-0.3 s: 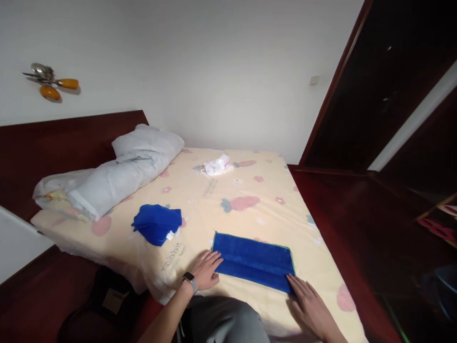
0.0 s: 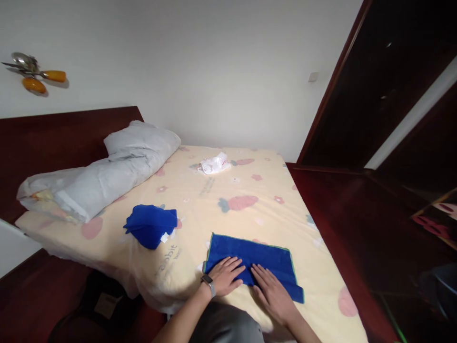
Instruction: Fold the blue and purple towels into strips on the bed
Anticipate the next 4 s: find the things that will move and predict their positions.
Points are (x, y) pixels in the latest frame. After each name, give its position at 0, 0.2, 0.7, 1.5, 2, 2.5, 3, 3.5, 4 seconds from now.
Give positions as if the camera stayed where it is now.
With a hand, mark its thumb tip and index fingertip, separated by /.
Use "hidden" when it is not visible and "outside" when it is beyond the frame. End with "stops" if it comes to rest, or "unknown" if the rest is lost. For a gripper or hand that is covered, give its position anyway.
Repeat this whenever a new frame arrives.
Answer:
blue towel with green trim: (252, 262) (252, 262) (252, 262) (251, 259) (253, 264) (253, 262) (253, 262) (254, 256) (253, 253)
left hand: (241, 282)/(247, 267) (237, 271)/(242, 256) (228, 254)/(231, 238) (209, 265)/(219, 262) (210, 259)/(213, 253) (238, 281)/(247, 267) (212, 266)/(223, 256) (215, 245)/(216, 239) (229, 256)/(236, 243)
right hand: (258, 289)/(252, 269) (260, 278)/(255, 260) (278, 256)/(276, 242) (300, 293)/(293, 282) (298, 283)/(295, 279) (263, 288)/(256, 271) (294, 286)/(288, 272) (291, 263)/(291, 263) (270, 267)/(264, 251)

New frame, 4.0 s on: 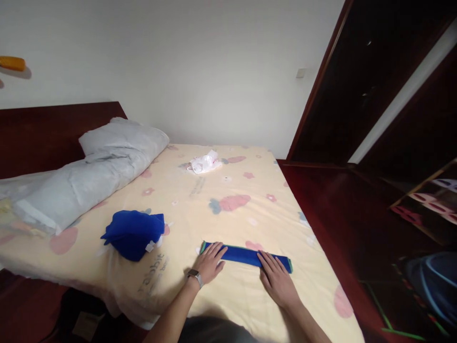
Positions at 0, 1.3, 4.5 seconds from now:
blue towel with green trim: (246, 256) (273, 217) (277, 240)
royal blue towel with white tag: (134, 232) (134, 232) (188, 313)
left hand: (221, 262)/(228, 248) (239, 207)/(239, 209) (203, 291)/(207, 287)
right hand: (264, 271)/(258, 254) (307, 216)/(306, 217) outside/(234, 331)

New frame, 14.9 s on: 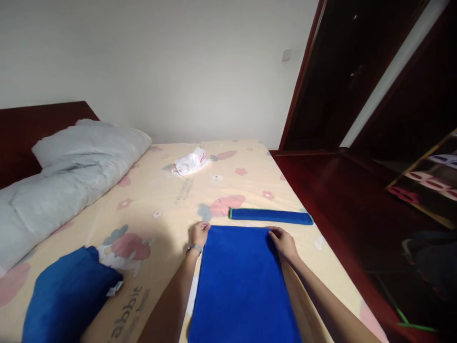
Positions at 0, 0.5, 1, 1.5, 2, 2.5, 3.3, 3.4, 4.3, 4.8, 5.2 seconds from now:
left hand: (213, 221)/(211, 222) (196, 323)/(192, 331) outside outside outside/(198, 340) (193, 325)/(195, 320) (192, 333)/(194, 323) (196, 338)/(202, 329) outside/(207, 332) (197, 327)/(202, 315) (192, 318)/(196, 306)

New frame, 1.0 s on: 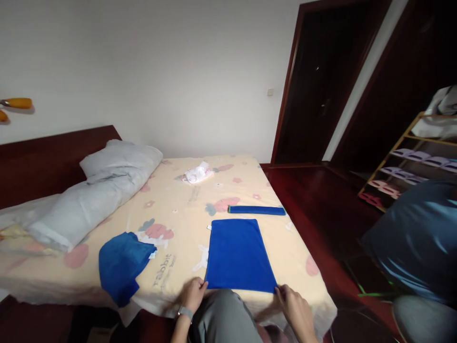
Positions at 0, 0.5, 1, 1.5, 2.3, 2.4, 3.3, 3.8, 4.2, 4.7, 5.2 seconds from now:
left hand: (205, 281)/(204, 290) (205, 289)/(219, 280) (210, 278)/(212, 276) (209, 268)/(209, 269) (208, 273)/(209, 270) (211, 274)/(214, 271) (213, 282)/(217, 273) (211, 268)/(213, 265) (207, 266)/(209, 262) (222, 274)/(229, 271) (222, 281)/(230, 270)

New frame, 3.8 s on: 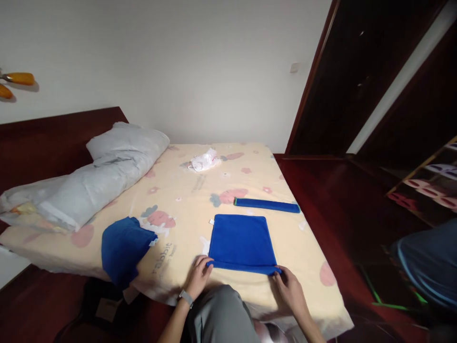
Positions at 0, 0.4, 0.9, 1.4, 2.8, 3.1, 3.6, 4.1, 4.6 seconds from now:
left hand: (211, 264)/(213, 260) (207, 261)/(209, 256) (222, 271)/(230, 268) (221, 277)/(231, 267) (212, 276)/(224, 264) stops
right hand: (277, 271)/(275, 267) (279, 272)/(277, 270) (271, 273)/(276, 267) (238, 276)/(233, 262) (268, 288)/(268, 266) stops

